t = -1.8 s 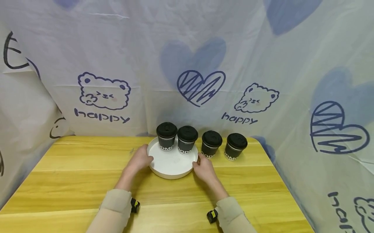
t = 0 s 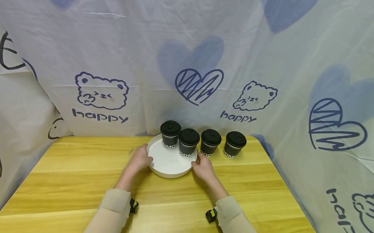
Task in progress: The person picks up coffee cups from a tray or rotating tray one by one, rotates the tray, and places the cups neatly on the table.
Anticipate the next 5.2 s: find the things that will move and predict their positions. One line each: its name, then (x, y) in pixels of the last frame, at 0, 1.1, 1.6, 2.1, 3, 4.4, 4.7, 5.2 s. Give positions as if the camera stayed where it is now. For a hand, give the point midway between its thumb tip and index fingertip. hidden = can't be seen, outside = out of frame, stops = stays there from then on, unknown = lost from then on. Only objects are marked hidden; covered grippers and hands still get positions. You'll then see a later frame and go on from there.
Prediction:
right hand: (194, 154) (193, 156) (194, 155) (191, 158) (190, 152) (186, 147) stops

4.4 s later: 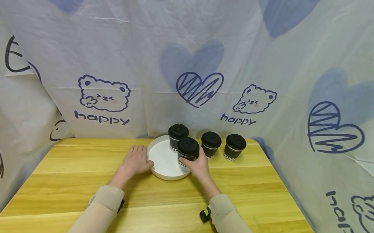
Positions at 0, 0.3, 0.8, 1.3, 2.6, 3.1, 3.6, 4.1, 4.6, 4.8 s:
black lidded coffee cup: (188, 151) (188, 152) (189, 151) (191, 151) (206, 158) (214, 160) (224, 164) (235, 165) (241, 165) (243, 165)
right hand: (186, 149) (186, 150) (187, 149) (189, 148) (203, 155) (210, 157) (220, 161) (231, 161) (236, 162) (238, 162)

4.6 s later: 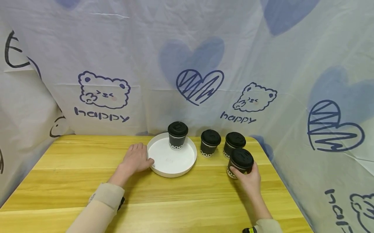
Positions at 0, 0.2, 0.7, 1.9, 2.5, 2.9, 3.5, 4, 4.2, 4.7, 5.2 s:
right hand: (236, 160) (238, 160) (241, 159) (246, 151) (221, 141) (200, 146) (193, 151) (193, 152) (193, 153) (191, 156) (194, 154)

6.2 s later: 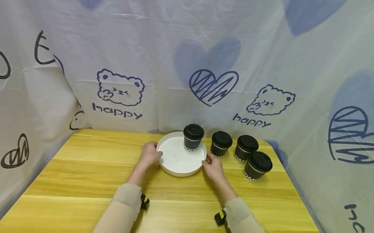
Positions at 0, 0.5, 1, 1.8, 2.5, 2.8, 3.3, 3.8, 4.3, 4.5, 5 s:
black lidded coffee cup: (193, 138) (195, 139) (195, 140) (196, 142) (196, 143) (197, 144) (196, 145) (196, 147) stops

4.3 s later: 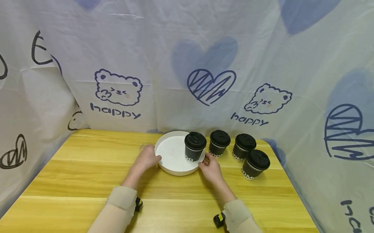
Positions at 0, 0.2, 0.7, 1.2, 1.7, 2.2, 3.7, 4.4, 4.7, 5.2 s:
black lidded coffee cup: (195, 146) (194, 147) (194, 147) (195, 147) (195, 147) (195, 147) (196, 144) (206, 150) (211, 154) (218, 158)
right hand: (201, 155) (200, 156) (198, 150) (196, 147) (193, 146) (194, 146) (195, 143) (205, 149) (209, 152) (216, 156)

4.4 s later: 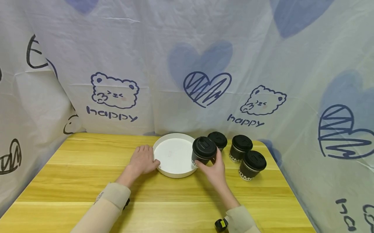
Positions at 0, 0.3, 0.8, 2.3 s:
black lidded coffee cup: (203, 151) (208, 155) (216, 159) (224, 163)
right hand: (202, 150) (206, 154) (213, 157) (223, 162)

